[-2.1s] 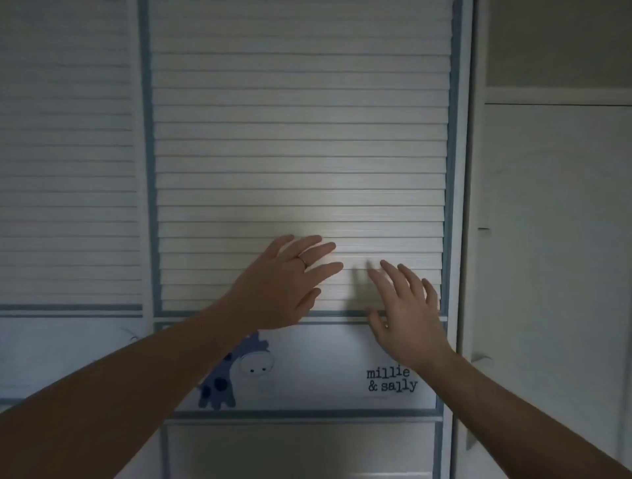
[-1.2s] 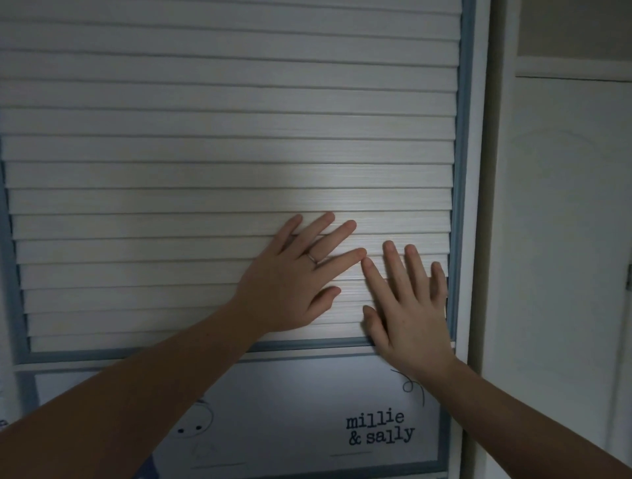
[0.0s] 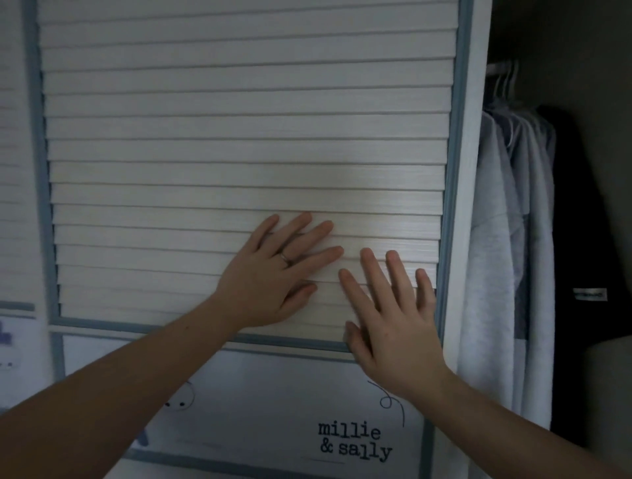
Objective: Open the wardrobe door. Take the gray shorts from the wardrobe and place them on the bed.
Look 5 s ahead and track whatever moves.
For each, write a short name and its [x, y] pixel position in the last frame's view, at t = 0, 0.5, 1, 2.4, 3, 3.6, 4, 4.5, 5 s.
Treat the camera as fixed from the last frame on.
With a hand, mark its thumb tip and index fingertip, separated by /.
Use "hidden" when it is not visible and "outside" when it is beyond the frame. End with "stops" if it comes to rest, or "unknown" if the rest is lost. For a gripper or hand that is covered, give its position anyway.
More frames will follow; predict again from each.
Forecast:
white louvered sliding wardrobe door: [252, 207] [177, 208] [105, 211] [25, 205] [165, 122] hidden hidden hidden hidden
gray denim shorts on hanger: hidden [396, 257] [396, 257] [396, 257] [396, 257] [404, 228] [400, 226] [384, 223] [379, 211]
left hand: [312, 274]/[332, 239] [237, 269]/[245, 229] [157, 269]/[155, 229] [146, 229]/[121, 189] [389, 170]/[381, 146] [437, 161]/[435, 164] [427, 164]/[422, 170] [408, 166]/[405, 172] [400, 148]/[396, 138]
right hand: [354, 316]/[351, 268] [282, 328]/[269, 275] [214, 330]/[194, 287] [183, 317]/[142, 275] [444, 128]/[434, 94] [445, 114]/[451, 110] [437, 113]/[435, 112] [417, 113]/[404, 114] [414, 96]/[411, 95]

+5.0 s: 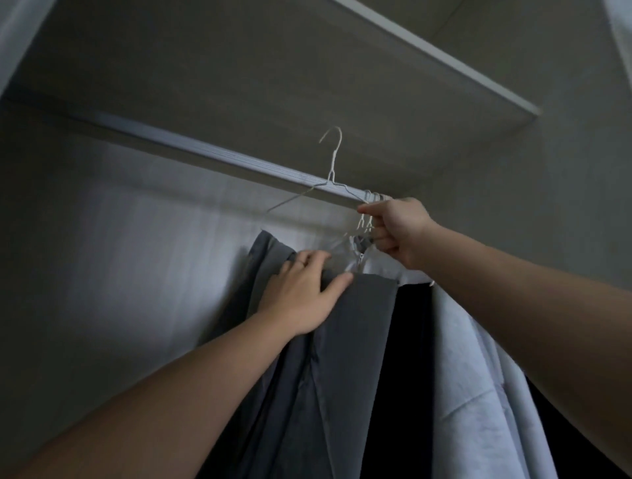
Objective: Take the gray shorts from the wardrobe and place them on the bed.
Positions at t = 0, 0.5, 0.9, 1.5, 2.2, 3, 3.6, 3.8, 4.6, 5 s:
gray denim shorts on hanger: [316, 365] [468, 470] hidden hidden hidden hidden hidden hidden hidden hidden
left hand: [350, 272]/[332, 256] [434, 226]/[414, 209] outside unknown
right hand: [364, 213]/[364, 211] [586, 230]/[588, 247] unknown

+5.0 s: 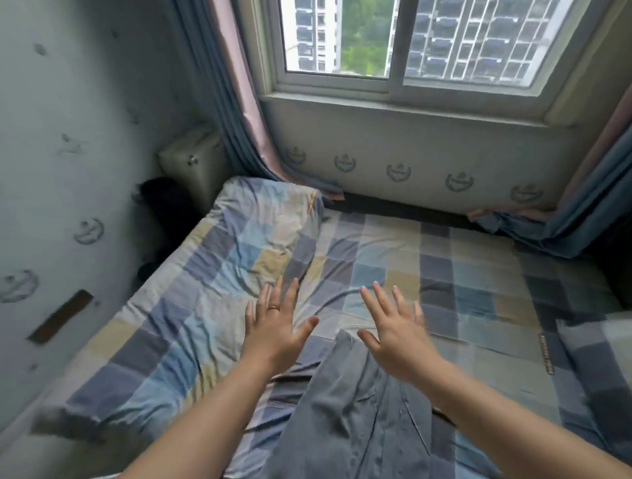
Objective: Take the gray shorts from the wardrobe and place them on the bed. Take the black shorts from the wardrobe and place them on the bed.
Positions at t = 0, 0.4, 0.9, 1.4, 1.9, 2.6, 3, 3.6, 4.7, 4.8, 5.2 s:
left hand: [313, 314]/[291, 276] [211, 380]/[164, 346] unknown
right hand: [357, 325]/[364, 283] [263, 376]/[250, 326] unknown

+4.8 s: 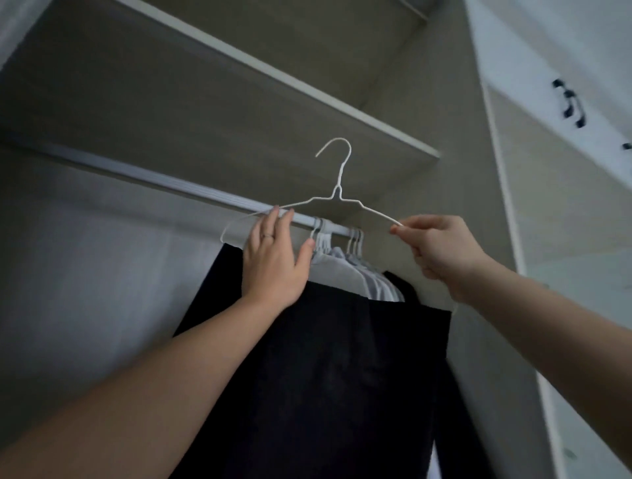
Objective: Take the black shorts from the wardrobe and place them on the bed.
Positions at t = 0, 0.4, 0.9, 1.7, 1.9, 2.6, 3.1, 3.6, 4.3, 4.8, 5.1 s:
black shorts on hanger: [316, 385] [551, 458] hidden hidden hidden hidden hidden hidden hidden hidden hidden
left hand: [308, 239]/[290, 210] [464, 212]/[455, 187] outside unknown
right hand: [393, 227]/[392, 235] outside unknown

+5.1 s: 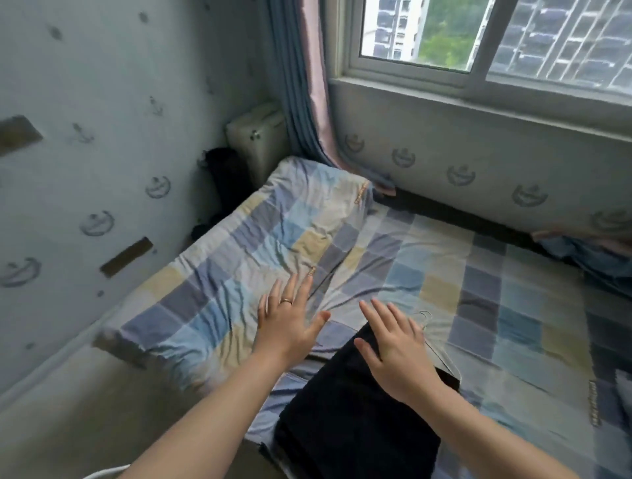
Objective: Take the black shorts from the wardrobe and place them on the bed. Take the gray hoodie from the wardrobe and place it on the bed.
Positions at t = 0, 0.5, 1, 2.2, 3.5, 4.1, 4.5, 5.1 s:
left hand: [325, 309]/[307, 273] [133, 429]/[91, 393] unknown
right hand: [358, 336]/[362, 299] [199, 422]/[183, 367] unknown

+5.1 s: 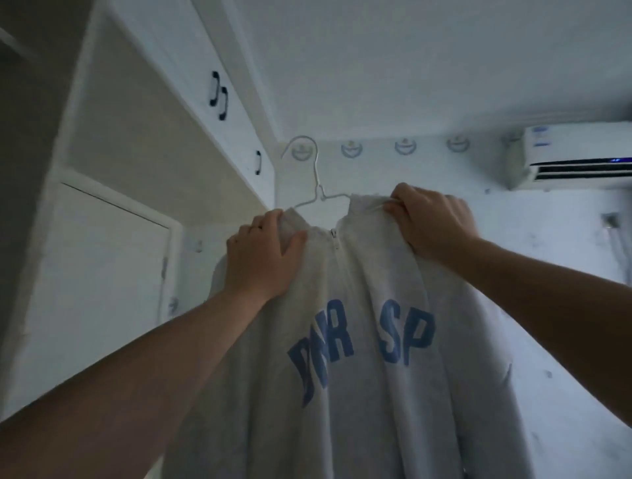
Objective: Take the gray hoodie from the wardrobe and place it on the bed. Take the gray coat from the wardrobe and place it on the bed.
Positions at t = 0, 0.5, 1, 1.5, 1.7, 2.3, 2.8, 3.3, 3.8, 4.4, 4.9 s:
gray hoodie with blue letters on hanger: [351, 370] [540, 471] outside outside outside outside outside outside outside hidden hidden
left hand: [300, 229]/[282, 213] [440, 335]/[435, 346] [512, 425]/[507, 433] outside outside outside outside outside outside unknown
right hand: [387, 200]/[396, 205] [556, 319]/[565, 323] [622, 472]/outside outside outside outside outside outside outside unknown

